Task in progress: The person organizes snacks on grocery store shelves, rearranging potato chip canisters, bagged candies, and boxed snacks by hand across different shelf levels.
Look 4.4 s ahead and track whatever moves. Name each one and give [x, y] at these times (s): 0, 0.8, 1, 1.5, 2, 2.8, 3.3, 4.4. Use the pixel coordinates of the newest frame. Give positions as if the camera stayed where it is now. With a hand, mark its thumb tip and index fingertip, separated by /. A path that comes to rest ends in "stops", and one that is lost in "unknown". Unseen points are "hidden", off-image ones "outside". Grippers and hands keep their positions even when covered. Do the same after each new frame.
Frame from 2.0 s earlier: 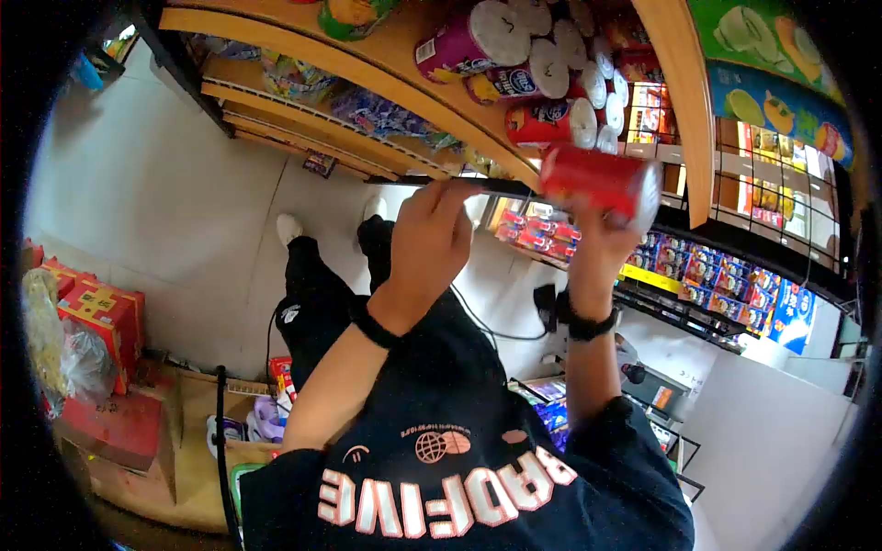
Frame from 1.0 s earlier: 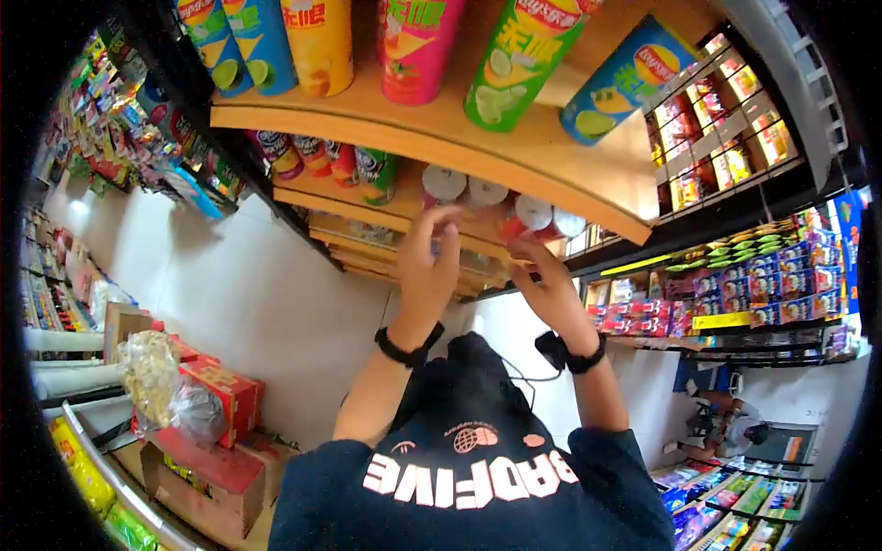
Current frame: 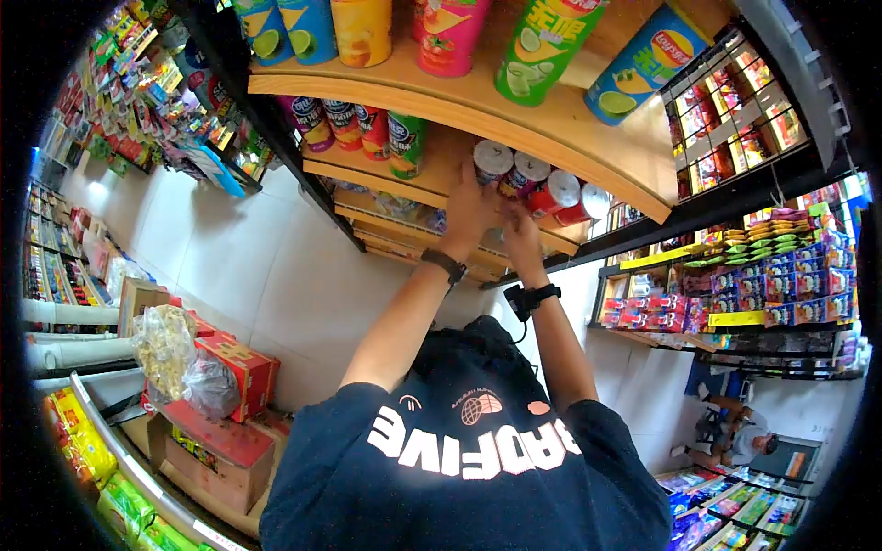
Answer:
green Lay's chip canister: [549, 44] [549, 44] [557, 19] [551, 31] [564, 36] [471, 182] [449, 174] hidden
left hand: [493, 188]/[467, 153] [523, 104]/[506, 61] [540, 91]/[509, 40] [523, 65]/[486, 31] [561, 44]/[530, 17] [427, 197]/[393, 162] [433, 200]/[401, 167] [537, 130]/[517, 65]
right hand: [506, 220]/[509, 203] [561, 111]/[583, 81] [535, 90]/[559, 51] [538, 98]/[573, 66] [519, 86]/[553, 50] [447, 204]/[463, 183] [450, 177]/[478, 167] [629, 137]/[676, 126]

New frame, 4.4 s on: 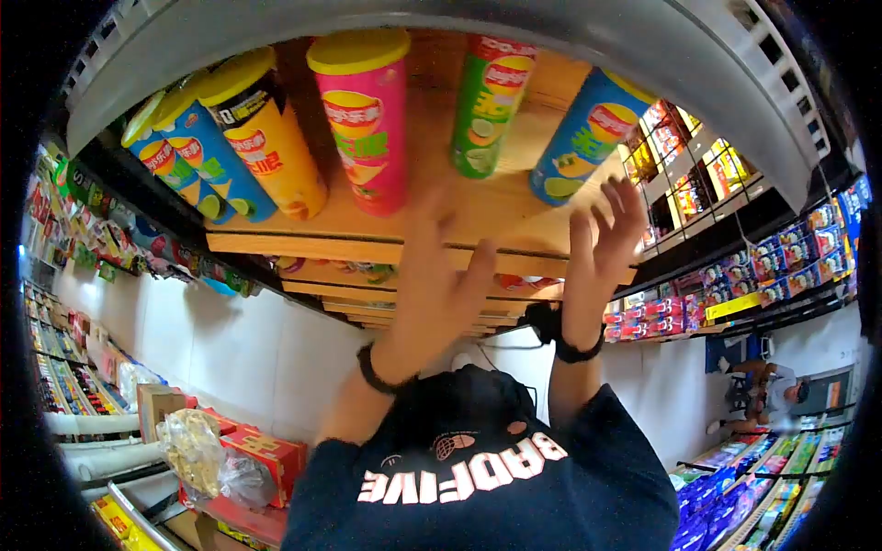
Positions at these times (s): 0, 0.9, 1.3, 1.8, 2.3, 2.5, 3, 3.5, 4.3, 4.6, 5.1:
green Lay's chip canister: [489, 107] [382, 310] [391, 268] [401, 261] [409, 258] [410, 262] [402, 264] stops
pink Lay's chip canister: [364, 121] [364, 121] [364, 121] [364, 121] [364, 121] [364, 121] [364, 121] [456, 129] [326, 311] [335, 324] [296, 324]
left hand: [484, 243]/[449, 181] [420, 344]/[387, 314] [420, 292]/[386, 271] [418, 264]/[377, 250] [420, 274]/[400, 270] [416, 283]/[406, 277] [383, 293]/[381, 273] [410, 262]/[374, 193] [343, 351]/[328, 311] [347, 370]/[324, 315] [337, 366]/[316, 315]
right hand: [580, 211]/[628, 181] [538, 181]/[572, 137] [539, 181]/[571, 138] [540, 183]/[574, 138] [545, 188]/[582, 145] [548, 194]/[585, 152] [519, 220]/[521, 203] [408, 210]/[443, 170] [342, 367]/[350, 323] [341, 375]/[353, 328] [373, 318]/[378, 247]

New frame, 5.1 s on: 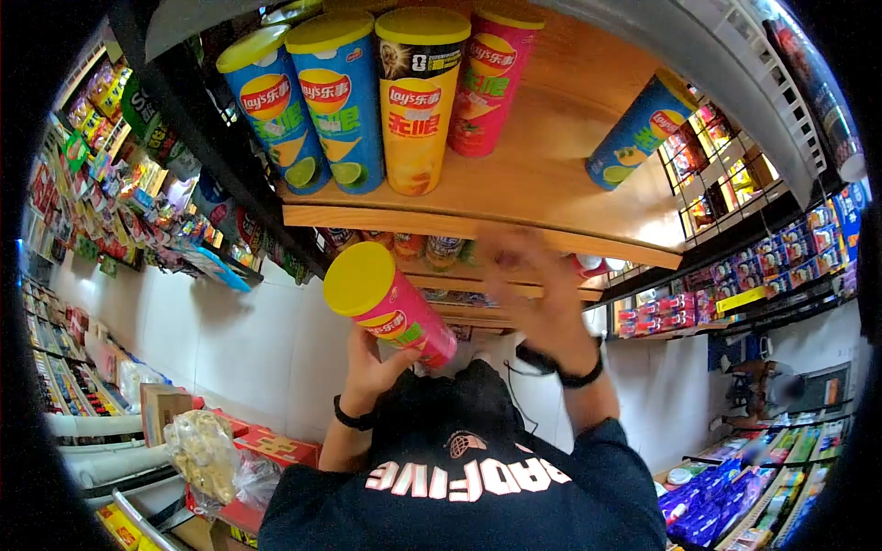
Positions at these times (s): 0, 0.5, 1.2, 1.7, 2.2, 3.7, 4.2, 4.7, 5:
pink Lay's chip canister: [389, 306] [372, 301] [381, 244] [381, 236] [385, 240] [374, 240] stops
pink Lay's chip canister: [489, 80] [486, 97] [541, 361] [464, 333] [448, 316] [415, 249] stops
left hand: [419, 352]/[390, 301] [397, 340]/[367, 301] [397, 268]/[373, 241] [400, 247]/[367, 222] [402, 252]/[365, 228] [389, 268]/[375, 255] [417, 270]/[398, 245] [419, 266]/[398, 252] [422, 272]/[406, 262]
right hand: [483, 295]/[492, 226] [497, 68]/[508, 39] [548, 421]/[601, 326] [457, 363]/[484, 306] [442, 341]/[468, 298] [399, 273]/[442, 239] [413, 272]/[436, 246] [423, 294]/[423, 273] [463, 286]/[477, 266]

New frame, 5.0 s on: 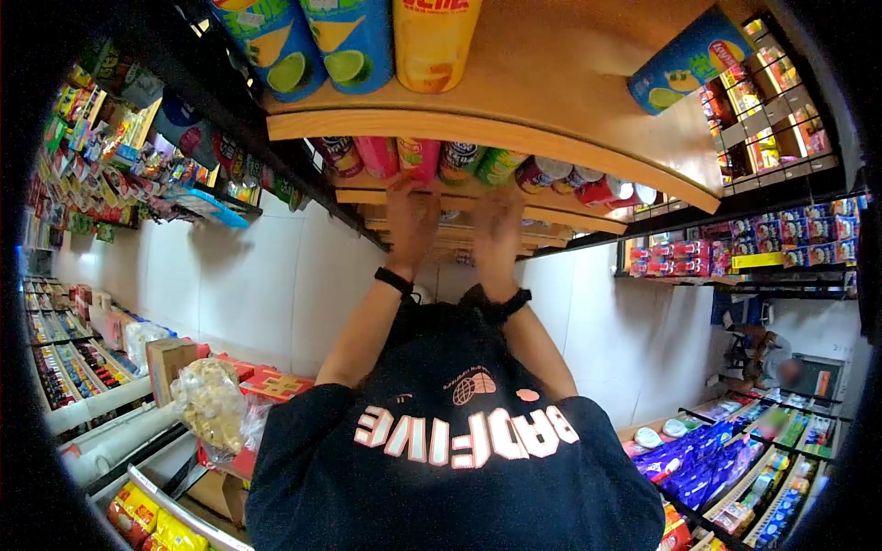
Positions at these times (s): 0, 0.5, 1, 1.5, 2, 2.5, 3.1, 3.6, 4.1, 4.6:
blue Lay's chip canister: [689, 62] [689, 62] [689, 62] [689, 62] [680, 62] [665, 54] [648, 38] stops
yellow Lay's chip canister: [436, 43] [436, 43] [436, 43] [436, 43] outside outside outside stops
blue Lay's chip canister: [273, 48] [273, 48] [273, 48] [273, 48] [273, 48] [273, 48] [273, 48] [221, 28] [235, 9] outside
blue Lay's chip canister: [349, 44] [349, 44] [349, 44] [349, 44] [349, 44] [349, 44] [349, 44] [301, 9] outside outside
left hand: [432, 193]/[414, 181] [462, 189]/[455, 171] [459, 203]/[458, 186] [345, 115]/[258, 109] [453, 90]/[387, 39] [435, 55]/[405, 39] [457, 36]/[431, 14] [336, 60]/[199, 48] [336, 42]/[210, 21] [337, 14]/outside
right hand: [477, 209]/[494, 186] [494, 180]/[530, 157] [495, 211]/[513, 184] [581, 158]/[572, 143] [671, 79]/[709, 71] [628, 81]/[647, 64] [615, 81]/[639, 63] stops

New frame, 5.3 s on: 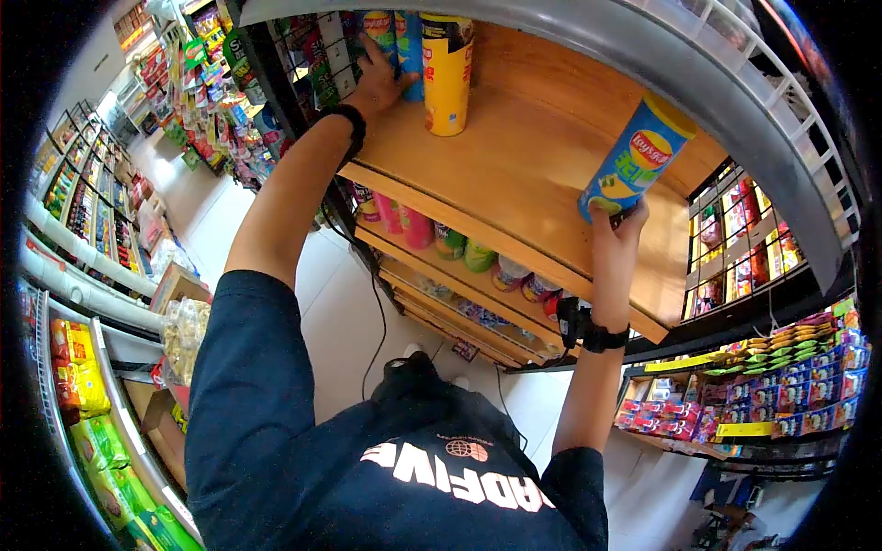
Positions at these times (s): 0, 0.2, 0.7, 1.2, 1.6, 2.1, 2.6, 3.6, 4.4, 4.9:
green Lay's chip canister: [478, 256] [478, 256] [478, 256] [478, 256] [478, 256] [478, 256] [478, 256] [478, 256] [504, 252] [497, 267]
blue Lay's chip canister: [635, 160] [635, 162] [643, 167] [508, 111] [402, 62] [390, 63] stops
yellow Lay's chip canister: [446, 74] [446, 74] [465, 72] [378, 60] [378, 44] [358, 65] stops
green Copico canister with silver lid: [449, 242] [449, 242] [449, 242] [449, 242] [449, 242] [449, 242] [449, 242] [449, 242] [468, 236] [466, 237]
left hand: [413, 77]/[362, 36] [401, 89]/[394, 38] [477, 91]/[443, 61] [401, 85]/[363, 50] [400, 75]/[357, 42] [417, 126]/[371, 62] [430, 144]/[400, 84] [397, 252]/[399, 229] [471, 271]/[448, 226] [467, 258]/[450, 229]
right hand: [596, 203]/[628, 187] [598, 204]/[631, 189] [609, 210]/[640, 199] [508, 175]/[543, 142] [415, 106]/[442, 71] [476, 65]/[496, 42] [432, 58]/[455, 29] [447, 280]/[451, 260] [502, 247]/[521, 240] [465, 284]/[498, 241]

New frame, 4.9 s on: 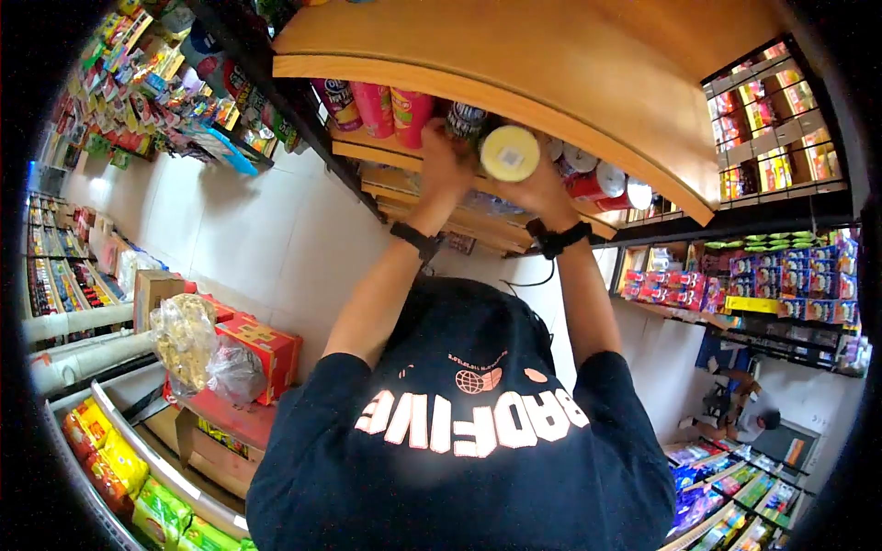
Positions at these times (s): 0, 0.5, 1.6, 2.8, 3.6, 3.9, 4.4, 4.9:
green Lay's chip canister: [509, 154] [509, 203] outside hidden [346, 1] [346, 1] hidden hidden
pink Lay's chip canister: [373, 109] [373, 109] [373, 109] [373, 109] [389, 127] [387, 156] [401, 198] outside
pink Lay's chip canister: [411, 116] [411, 116] [411, 116] [411, 116] [428, 147] [425, 204] [479, 238] [668, 85]
green Copico canister with silver lid: [463, 127] [473, 158] outside hidden [282, 1] [282, 1] hidden hidden
left hand: [469, 150]/[443, 121] [462, 182]/[428, 150] [344, 7]/outside [376, 143]/[352, 120] [395, 138]/[381, 112] [406, 172]/[384, 126] [418, 215]/[385, 163] [460, 61]/outside
right hand: [482, 179]/[507, 126] [485, 222]/[512, 170] outside [421, 156]/[451, 121] [414, 167]/[418, 146] [413, 202]/[426, 158] [450, 242]/[451, 198] [545, 162]/[574, 78]

